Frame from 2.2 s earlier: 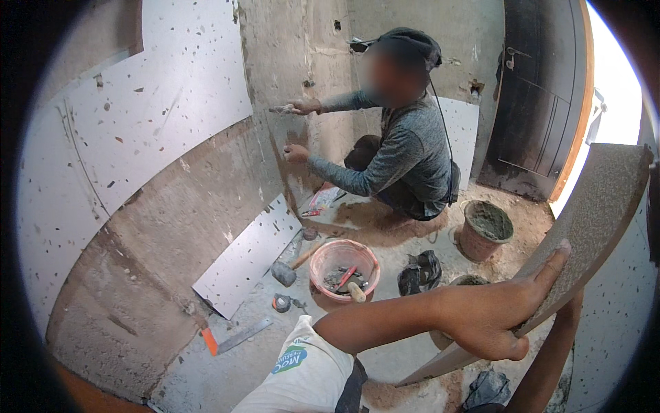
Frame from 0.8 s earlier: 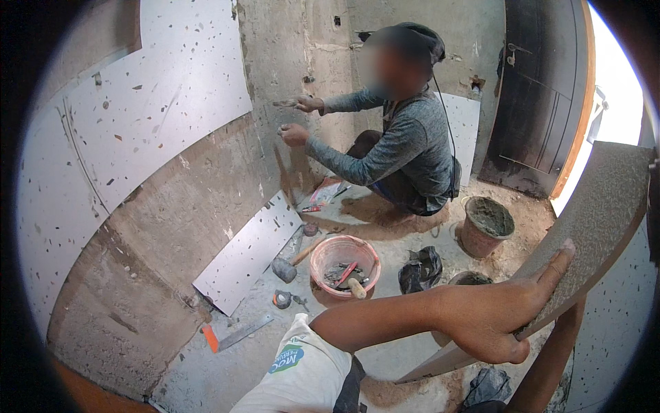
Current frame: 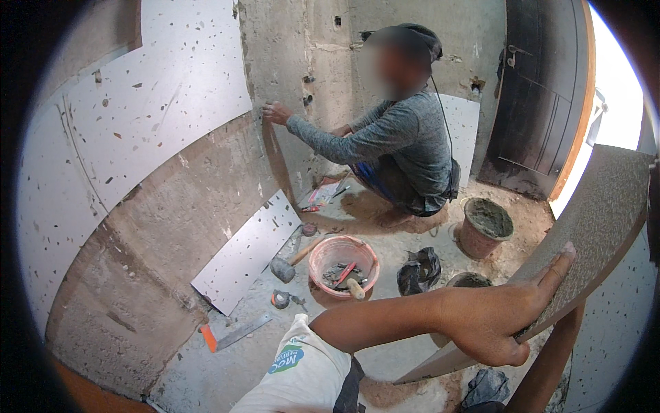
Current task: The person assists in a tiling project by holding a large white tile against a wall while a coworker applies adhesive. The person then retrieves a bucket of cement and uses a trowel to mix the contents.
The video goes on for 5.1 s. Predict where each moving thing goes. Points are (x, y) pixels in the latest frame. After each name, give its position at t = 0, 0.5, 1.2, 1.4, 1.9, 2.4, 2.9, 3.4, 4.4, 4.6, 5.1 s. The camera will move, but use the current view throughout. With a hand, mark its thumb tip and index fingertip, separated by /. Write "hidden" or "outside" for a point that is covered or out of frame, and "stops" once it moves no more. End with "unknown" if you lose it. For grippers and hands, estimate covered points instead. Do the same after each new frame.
large white speckled tile: (554, 258) (554, 258) (555, 261) (553, 262) (554, 261) (515, 219) (532, 194) (557, 208) (539, 229) (538, 217) (525, 178)
right hand: (563, 257)/(564, 243) (567, 253)/(566, 236) (564, 257)/(570, 239) (560, 259)/(565, 242) (570, 256)/(570, 242) (569, 207)/(568, 203) (566, 105)/(558, 116) (574, 149)/(577, 157) (576, 152)/(567, 152) (572, 146)/(561, 151) (564, 146)/(561, 154)

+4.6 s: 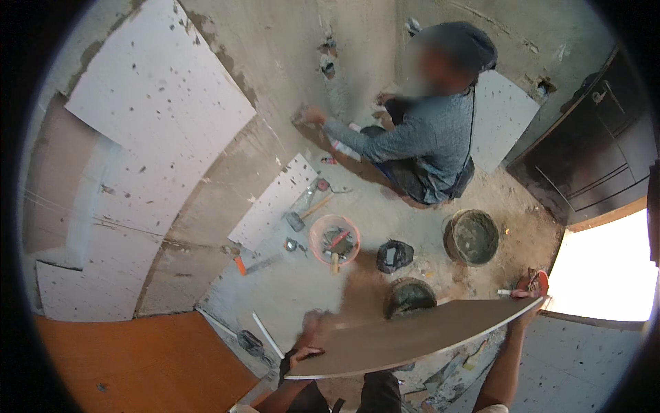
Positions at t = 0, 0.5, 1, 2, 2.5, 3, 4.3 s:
large white speckled tile: (412, 339) (399, 332) (284, 341) outside outside outside outside
left hand: (316, 360)/(319, 353) (284, 340)/(279, 337) (144, 368)/(152, 352) (63, 222)/(63, 218) (109, 35)/(105, 76) (162, 16)/(156, 51) (190, 12)/(184, 35)
right hand: (545, 294)/(543, 276) (545, 280)/(533, 285) (575, 174)/(543, 192) unknown

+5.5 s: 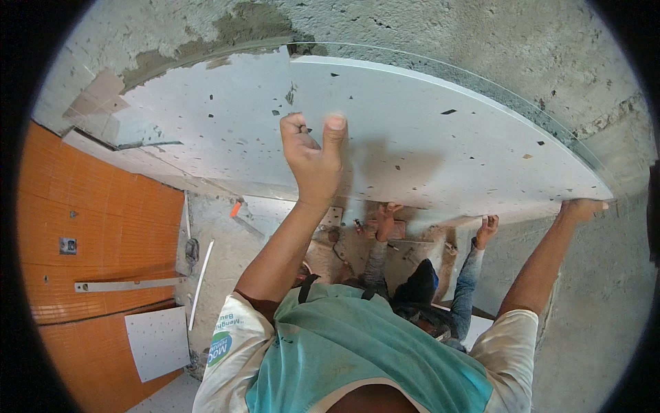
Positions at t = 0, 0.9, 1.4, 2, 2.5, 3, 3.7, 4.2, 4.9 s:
large white speckled tile: (433, 150) (437, 148) (422, 142) (458, 156) (443, 151) (439, 145) (427, 149) (443, 164) (405, 130)
left hand: (338, 118)/(313, 121) (344, 112)/(321, 115) (314, 116)/(299, 122) (311, 123)/(298, 128) (335, 128)/(307, 112) (306, 164)/(302, 164) (318, 196)/(329, 198) unknown
right hand: (606, 206)/(594, 187) (605, 210)/(594, 190) (607, 200)/(595, 183) (600, 198)/(590, 190) (599, 197)/(582, 184) (596, 189)/(581, 179) (601, 197)/(590, 186) (599, 199)/(593, 199) (474, 105)/(495, 90)

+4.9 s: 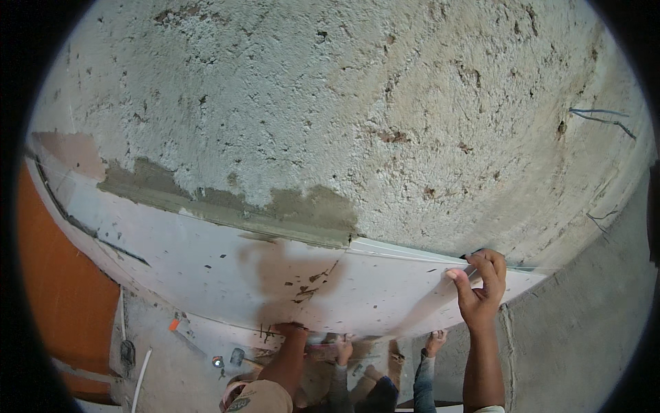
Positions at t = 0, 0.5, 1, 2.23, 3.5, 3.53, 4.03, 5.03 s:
large white speckled tile: (397, 297) (396, 297) (399, 296) (394, 298) (394, 297) (393, 297) (385, 300) (384, 301)
right hand: (453, 272)/(471, 259) (450, 274)/(470, 266) (452, 273)/(470, 264) (439, 277)/(459, 266) (439, 276)/(454, 263) (437, 276)/(452, 262) (394, 271)/(398, 256) (381, 262)/(386, 250)

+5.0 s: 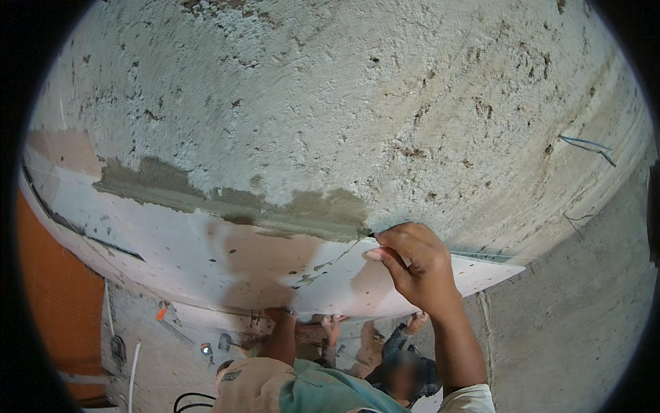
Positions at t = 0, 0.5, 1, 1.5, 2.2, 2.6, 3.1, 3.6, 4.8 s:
right hand: (379, 253)/(385, 241) (378, 253)/(384, 241) (377, 251)/(366, 239) (374, 250)/(371, 238) (375, 250)/(372, 235) (379, 247)/(371, 228) (382, 244)/(375, 225) (384, 244)/(378, 224) (368, 249)/(368, 235)

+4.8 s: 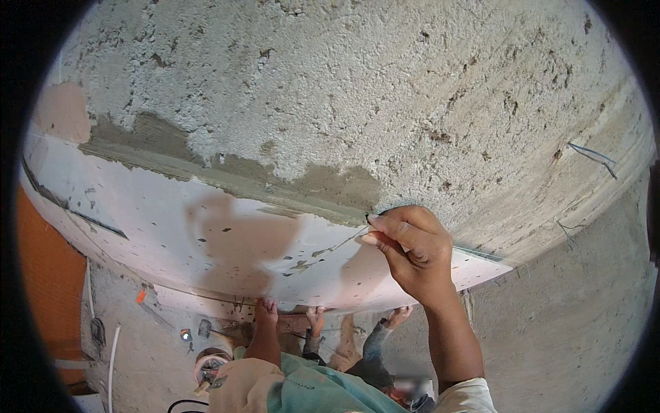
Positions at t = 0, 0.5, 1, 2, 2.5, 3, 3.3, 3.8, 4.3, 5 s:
large white speckled tile: (373, 279) (370, 280) (365, 277) (363, 279) (369, 282) (365, 283) (358, 281) (356, 283) (379, 291) (361, 343)
left hand: (259, 297)/(260, 302) (261, 297)/(261, 302) (261, 299)/(261, 304) (258, 297)/(258, 300) (262, 298)/(261, 302) (261, 298)/(258, 303) (257, 295)/(257, 304) (261, 300)/(261, 304) (267, 298)/(269, 303) (181, 389)/(182, 392)
right hand: (374, 237)/(377, 222) (375, 236)/(380, 225) (375, 237)/(379, 225) (376, 239)/(375, 227) (383, 240)/(383, 225) (378, 240)/(378, 227) (375, 236)/(376, 224) (385, 238)/(384, 226) (403, 265)/(407, 234) (404, 321)/(401, 290)

